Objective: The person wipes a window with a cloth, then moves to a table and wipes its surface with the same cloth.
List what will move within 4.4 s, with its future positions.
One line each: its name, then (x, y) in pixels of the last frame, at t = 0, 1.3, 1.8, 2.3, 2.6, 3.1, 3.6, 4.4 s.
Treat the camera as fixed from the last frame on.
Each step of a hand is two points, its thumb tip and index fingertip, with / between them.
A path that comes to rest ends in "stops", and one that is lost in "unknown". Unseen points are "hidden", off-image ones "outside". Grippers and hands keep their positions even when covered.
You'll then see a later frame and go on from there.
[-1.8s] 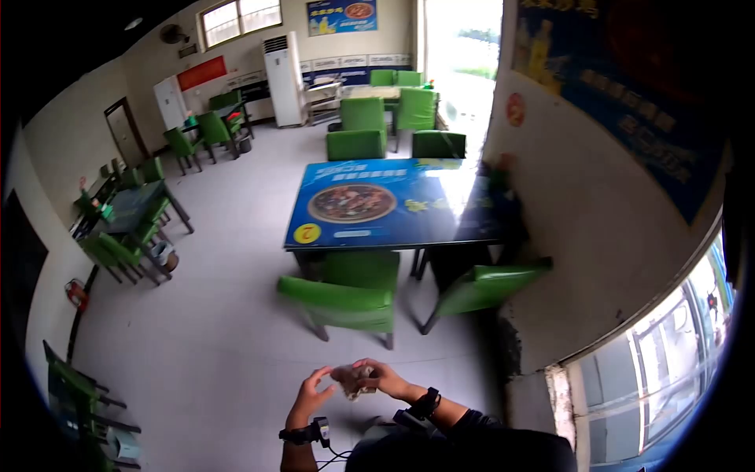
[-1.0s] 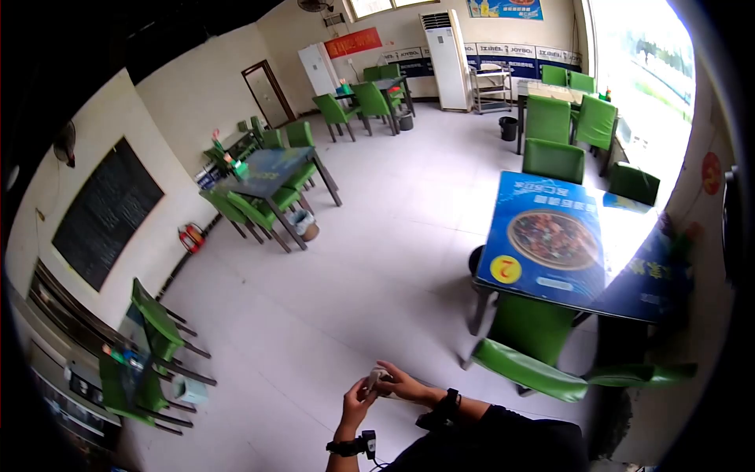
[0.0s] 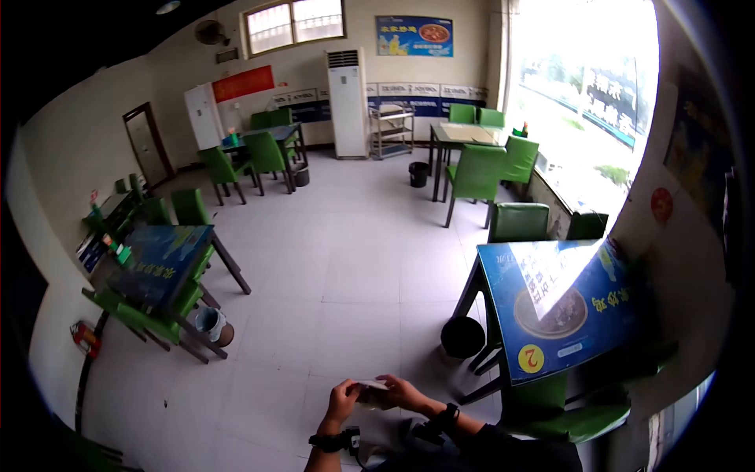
gray-beige cleaning cloth: (373, 393) (394, 165) (444, 173) (485, 169) (504, 165) (534, 174) (572, 159) (602, 115)
left hand: (359, 385)/(361, 386) (377, 161)/(379, 165) (431, 165)/(433, 168) (482, 170)/(489, 166) (500, 166)/(505, 168) (530, 167)/(532, 169) (564, 152)/(565, 153) (600, 118)/(601, 111)
right hand: (380, 393)/(376, 380) (413, 159)/(407, 164) (456, 172)/(454, 176) (487, 166)/(486, 169) (505, 161)/(506, 163) (543, 181)/(543, 181) (581, 166)/(581, 165) (605, 120)/(608, 114)

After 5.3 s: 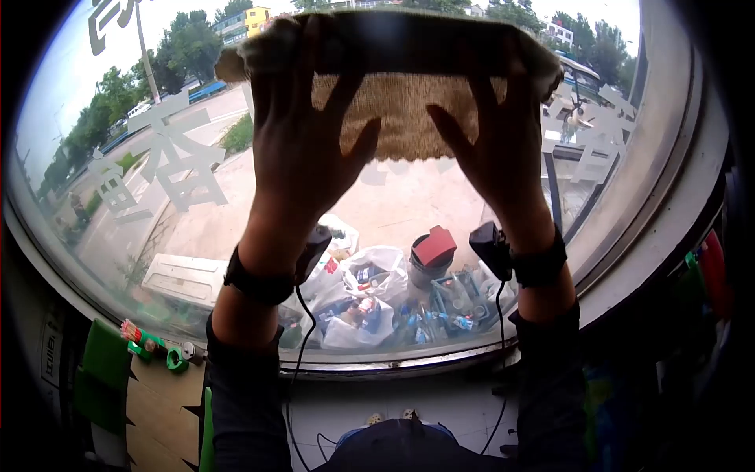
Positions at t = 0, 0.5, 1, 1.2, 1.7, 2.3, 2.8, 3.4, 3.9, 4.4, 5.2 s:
gray-beige cleaning cloth: (395, 80) (369, 85) (343, 87) (351, 182) (354, 174) (355, 93) (370, 74) (387, 87) (402, 121) (391, 127) (377, 294)
left hand: (367, 120)/(366, 66) (333, 123)/(329, 64) (331, 132)/(322, 71) (345, 223)/(336, 175) (351, 215)/(351, 167) (324, 140)/(320, 81) (327, 122)/(323, 61) (365, 129)/(357, 71) (391, 176)/(389, 109) (373, 180)/(366, 122) (375, 314)/(370, 292)
right hand: (434, 110)/(464, 50) (403, 108)/(430, 41) (386, 96)/(416, 34) (374, 206)/(386, 161) (371, 205)/(371, 167) (399, 119)/(420, 64) (420, 107)/(439, 46) (423, 119)/(451, 55) (430, 155)/(461, 98) (418, 156)/(443, 102) (381, 306)/(385, 285)

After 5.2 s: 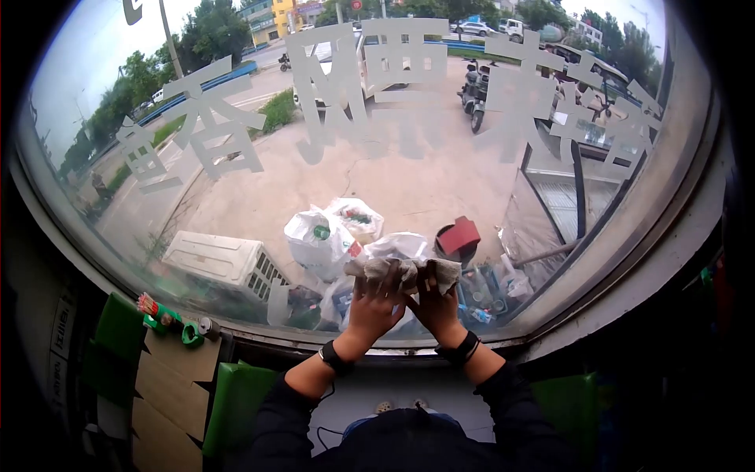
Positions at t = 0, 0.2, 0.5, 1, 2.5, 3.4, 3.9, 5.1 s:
gray-beige cleaning cloth: (403, 275) (397, 239) (396, 266) (376, 262) (446, 229) (573, 244) (585, 251) (563, 284)
left hand: (400, 295)/(396, 272) (400, 272)/(396, 246) (397, 290)/(390, 261) (376, 282)/(362, 259) (435, 269)/(428, 234) (565, 275)/(558, 248) (576, 272)/(578, 249) (551, 300)/(562, 282)
right hand: (406, 288)/(412, 267) (408, 265)/(413, 238) (407, 291)/(415, 268) (386, 286)/(394, 260) (451, 241)/(467, 221) (577, 254)/(585, 237) (589, 260)/(601, 243) (561, 295)/(572, 278)

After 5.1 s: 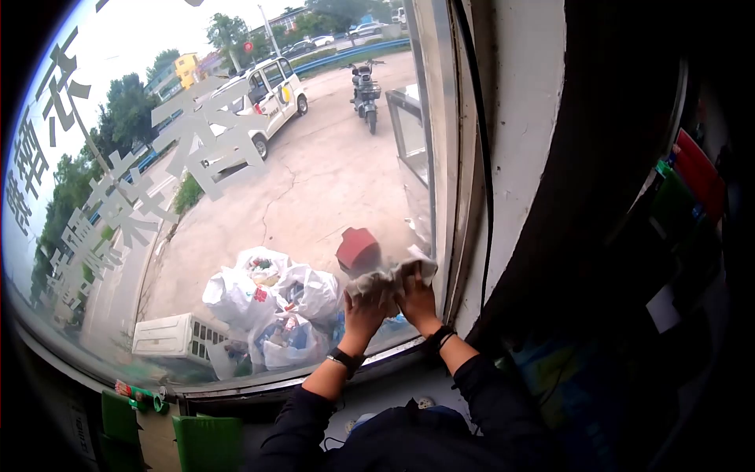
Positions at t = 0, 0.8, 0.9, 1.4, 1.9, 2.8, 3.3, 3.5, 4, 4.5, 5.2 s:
gray-beige cleaning cloth: (390, 282) (375, 263) (373, 256) (370, 276) (371, 278) (371, 280) (394, 255) (394, 284) (344, 190) (178, 310) (320, 199)
left hand: (381, 303)/(382, 283) (370, 294)/(367, 268) (370, 282)/(366, 256) (367, 296)/(361, 271) (369, 299)/(359, 276) (366, 298)/(359, 273) (388, 279)/(385, 251) (386, 305)/(391, 280) (335, 230)/(316, 198) (184, 316)/(167, 311) (302, 237)/(279, 198)
right hand: (397, 294)/(402, 271) (376, 272)/(379, 251) (378, 261)/(379, 242) (376, 296)/(380, 274) (375, 296)/(379, 275) (376, 305)/(377, 286) (397, 272)/(407, 247) (395, 301)/(404, 279) (361, 200)/(368, 164) (197, 331)/(185, 310) (330, 213)/(365, 163)

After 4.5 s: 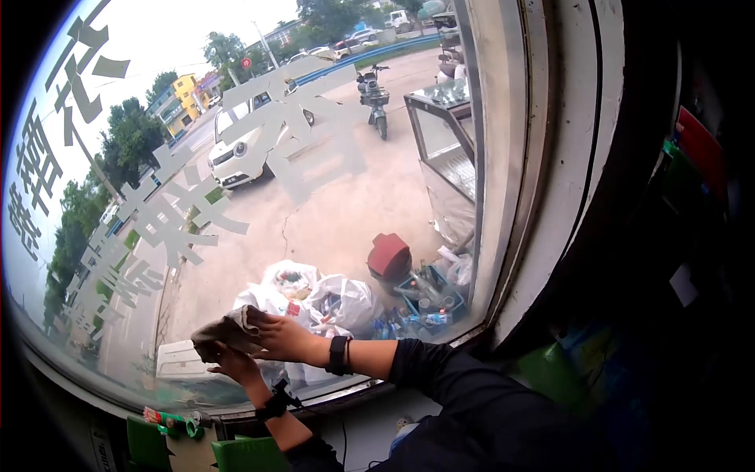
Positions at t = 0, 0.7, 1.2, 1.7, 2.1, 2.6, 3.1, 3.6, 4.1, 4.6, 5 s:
gray-beige cleaning cloth: (225, 333) (406, 197) (421, 236) (221, 355) (237, 331) (462, 257) (325, 344) (217, 367) (297, 289) (464, 276) (369, 327)
left hand: (229, 339)/(209, 335) (386, 238)/(364, 197) (405, 272)/(392, 245) (216, 362)/(198, 354) (228, 351)/(210, 332) (445, 287)/(448, 256) (307, 364)/(301, 344) (218, 377)/(198, 365) (277, 318)/(264, 294) (447, 298)/(457, 273) (345, 349)/(347, 331)
right hand: (255, 354)/(238, 333) (417, 211)/(448, 159) (451, 239)/(461, 207) (241, 366)/(227, 349) (259, 343)/(254, 318) (472, 258)/(496, 236) (345, 361)/(351, 337) (243, 376)/(235, 369) (327, 293)/(337, 262) (465, 287)/(486, 268) (370, 327)/(400, 304)

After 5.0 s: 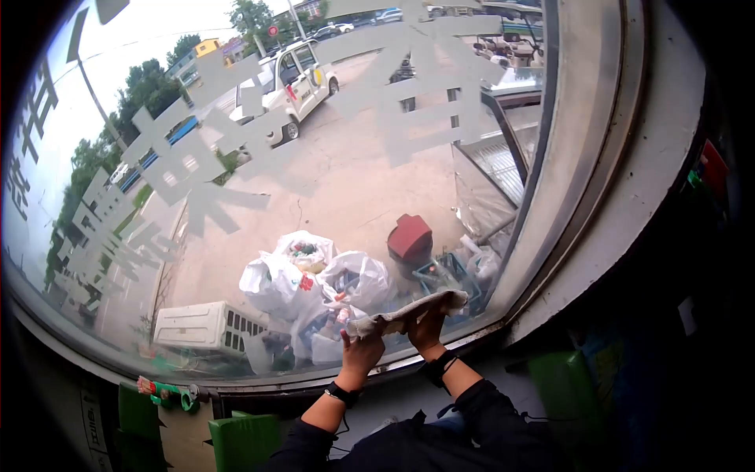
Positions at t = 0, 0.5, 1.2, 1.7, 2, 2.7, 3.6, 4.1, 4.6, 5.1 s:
gray-beige cleaning cloth: (403, 315) (226, 348) (318, 297) (203, 287) (105, 300) (101, 280) (72, 286) (75, 283) (91, 296) (117, 309)
left hand: (374, 337)/(379, 318) (229, 362)/(213, 347) (305, 333)/(296, 311) (190, 303)/(180, 287) (107, 307)/(89, 290) (108, 304)/(91, 284) (83, 297)/(62, 284) (85, 288)/(60, 275) (98, 305)/(74, 287) (127, 316)/(100, 298)
right hand: (404, 315)/(440, 293) (251, 362)/(236, 341) (345, 310)/(379, 296) (229, 307)/(246, 289) (121, 314)/(106, 289) (110, 288)/(106, 273) (78, 289)/(59, 270) (86, 282)/(63, 267) (107, 307)/(86, 283) (131, 323)/(115, 296)

